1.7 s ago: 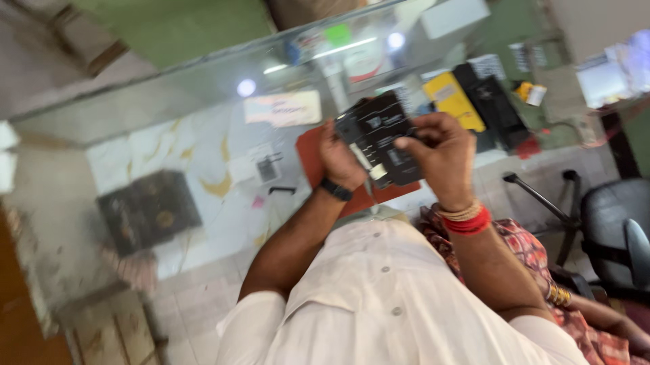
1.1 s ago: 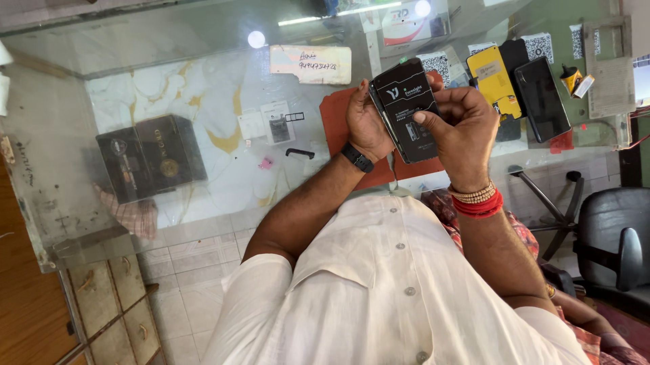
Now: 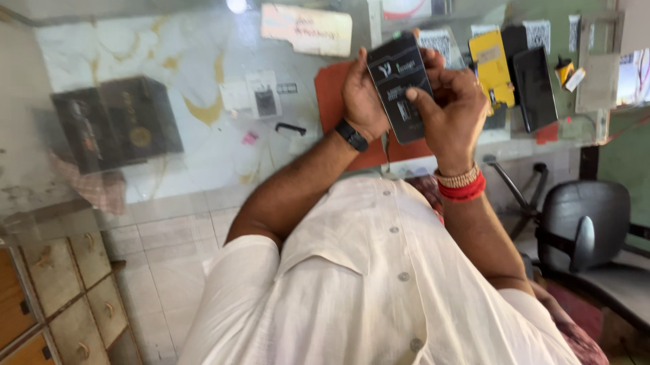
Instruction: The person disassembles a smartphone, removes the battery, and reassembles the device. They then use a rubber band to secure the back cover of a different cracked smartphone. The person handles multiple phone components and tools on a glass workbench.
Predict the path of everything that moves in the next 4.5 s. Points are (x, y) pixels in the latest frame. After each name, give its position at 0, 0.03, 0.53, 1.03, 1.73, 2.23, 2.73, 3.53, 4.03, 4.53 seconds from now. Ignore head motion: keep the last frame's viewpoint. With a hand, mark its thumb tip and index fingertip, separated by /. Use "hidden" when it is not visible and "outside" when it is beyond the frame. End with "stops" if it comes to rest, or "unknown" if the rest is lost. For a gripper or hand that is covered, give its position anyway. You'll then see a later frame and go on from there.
black smartphone with printed screen film and open back: (402, 88) (402, 88) (401, 87) (400, 86) (418, 84) (421, 96) (420, 100) (411, 98) (421, 112) (450, 110)
left hand: (357, 48)/(416, 36) (357, 50)/(415, 37) (355, 48)/(411, 36) (355, 46)/(413, 30) (386, 49)/(397, 27) (403, 79)/(409, 62) (402, 84)/(405, 74) (405, 101)/(416, 92) (414, 103)/(414, 104) (427, 105)/(435, 99)
right hand: (408, 91)/(428, 80) (408, 91)/(429, 80) (404, 90)/(428, 81) (399, 94)/(435, 65) (424, 118)/(428, 110) (436, 120)/(442, 112) (432, 113)/(436, 100) (424, 104)/(426, 94) (432, 120)/(437, 111) (459, 120)/(476, 105)

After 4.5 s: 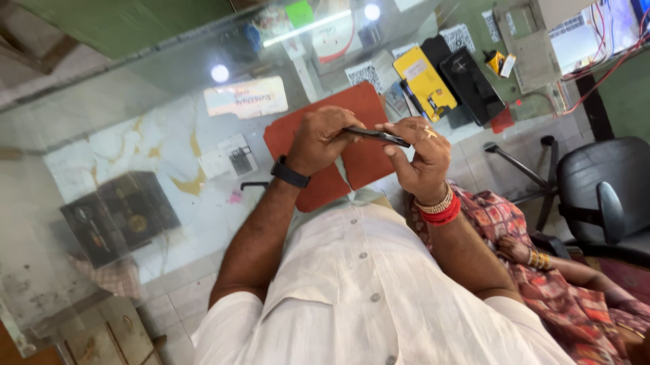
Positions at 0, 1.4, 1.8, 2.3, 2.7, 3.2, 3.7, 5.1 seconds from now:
black smartphone with printed screen film and open back: (374, 137) (345, 125) (325, 119) (340, 126) (354, 135) (350, 135) (362, 140) (360, 126)
left hand: (357, 135)/(361, 130) (345, 131)/(341, 123) (329, 127)/(330, 111) (334, 128)/(332, 103) (341, 129)/(341, 127) (340, 132)/(340, 128) (342, 130)/(344, 135) (354, 132)/(353, 121)
right hand: (382, 144)/(389, 128) (359, 129)/(356, 116) (342, 132)/(346, 115) (353, 130)/(352, 123) (365, 142)/(367, 127) (364, 141)/(363, 133) (370, 146)/(371, 137) (368, 126)/(371, 112)

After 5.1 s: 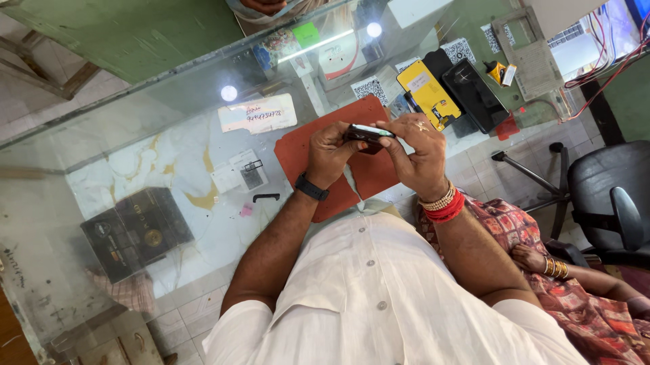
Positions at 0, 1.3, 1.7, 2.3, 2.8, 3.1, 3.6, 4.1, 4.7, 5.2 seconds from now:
black smartphone with printed screen film and open back: (370, 136) (338, 132) (344, 131) (290, 172) (306, 213) (309, 212) (307, 215) (269, 221) (181, 245) (235, 207)
left hand: (364, 143)/(362, 131) (340, 135)/(340, 127) (338, 134)/(329, 120) (287, 176)/(277, 168) (304, 220)/(296, 215) (310, 220)/(298, 213) (310, 224)/(297, 216) (270, 233)/(257, 225) (179, 254)/(172, 246) (233, 212)/(222, 201)
right hand: (378, 135)/(380, 121) (356, 141)/(360, 137) (423, 121)/(421, 109) outside (510, 198)/(513, 198) (519, 191)/(522, 191) (516, 187)/(519, 188) unknown

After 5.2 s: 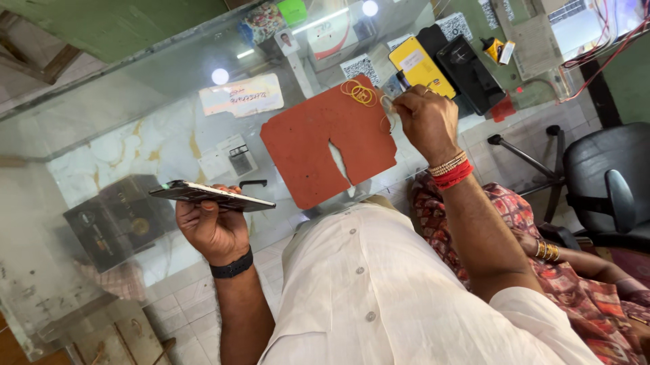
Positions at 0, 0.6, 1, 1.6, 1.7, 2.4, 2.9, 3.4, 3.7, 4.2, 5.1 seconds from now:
black smartphone with printed screen film and open back: (212, 196) (325, 155) (341, 158) (339, 158) (342, 162) (350, 155) (352, 143) (349, 143) (345, 139) (338, 143) (341, 138)
single yellow rubber band: hidden hidden hidden hidden hidden hidden (373, 120) (374, 115) (375, 102) (382, 118) (381, 120)
left hand: (210, 201)/(198, 189) (318, 154)/(321, 143) (334, 160)/(337, 145) (335, 159)/(337, 143) (337, 163)/(339, 147) (343, 157)/(340, 139) (344, 150)/(336, 137) (342, 150)/(338, 139) (342, 148)/(338, 135) (346, 148)/(338, 132) (339, 146)/(336, 131)
right hand: (394, 106)/(396, 105) (350, 159)/(355, 153) (359, 146)/(362, 147) (359, 155)/(366, 152) (359, 155)/(365, 154) (379, 150)/(367, 147) (355, 151)/(361, 134) (361, 144)/(365, 129) (359, 137)/(361, 115) (355, 124)/(357, 123) (361, 122)/(357, 126)

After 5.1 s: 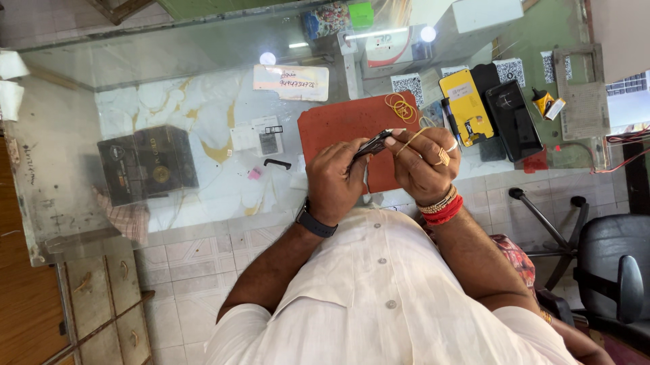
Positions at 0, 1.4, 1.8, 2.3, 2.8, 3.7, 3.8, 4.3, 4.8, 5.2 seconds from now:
black smartphone with printed screen film and open back: (370, 147) (333, 125) (343, 143) (372, 168) (371, 156) (367, 124) (367, 124) (368, 126) (388, 149) (384, 142)
single yellow rubber band: (411, 140) (379, 155) (380, 150) (410, 149) (395, 137) (415, 149) (414, 149) (412, 144) (407, 124) (404, 136)
left hand: (365, 153)/(367, 139) (329, 123)/(331, 114) (339, 143)/(339, 132) (347, 142)/(358, 113) (372, 155)/(382, 134) (367, 123)/(366, 109) (367, 123)/(366, 108) (370, 127)/(366, 111) (386, 154)/(383, 139) (382, 148)/(380, 125)
right hand: (392, 137)/(388, 139) (362, 168)/(371, 148) (364, 166)/(372, 153) (390, 158)/(385, 153) (389, 144)/(379, 143) (409, 190)/(405, 116) (408, 186)/(404, 114) (402, 172)/(405, 114) (379, 150)/(399, 96) (421, 128)/(390, 111)

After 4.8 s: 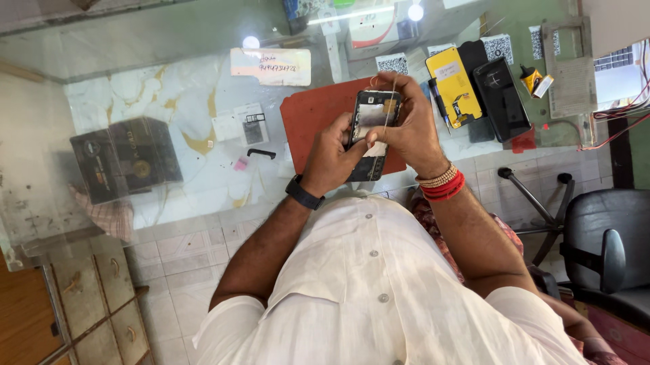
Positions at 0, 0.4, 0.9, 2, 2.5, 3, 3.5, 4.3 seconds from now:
black smartphone with printed screen film and open back: (372, 135) (367, 127) (367, 116) (376, 150) (369, 155) (357, 148) (350, 146) (350, 99)
single yellow rubber band: (390, 107) (387, 121) (387, 114) (416, 80) (412, 88) (397, 127) (364, 152) (352, 112)
left hand: (370, 140)/(367, 124) (366, 134)/(363, 109) (374, 127)/(367, 93) (378, 163)/(381, 117) (373, 165)/(378, 128) (363, 159)/(369, 126) (355, 161)/(360, 136) (338, 105)/(337, 100)
right hand: (363, 137)/(382, 78) (405, 112)/(373, 94) (420, 135)/(376, 104) (448, 76)/(422, 48) (455, 63)/(420, 51) (408, 90)/(407, 94) (368, 129)/(394, 123) (379, 101)/(401, 108)

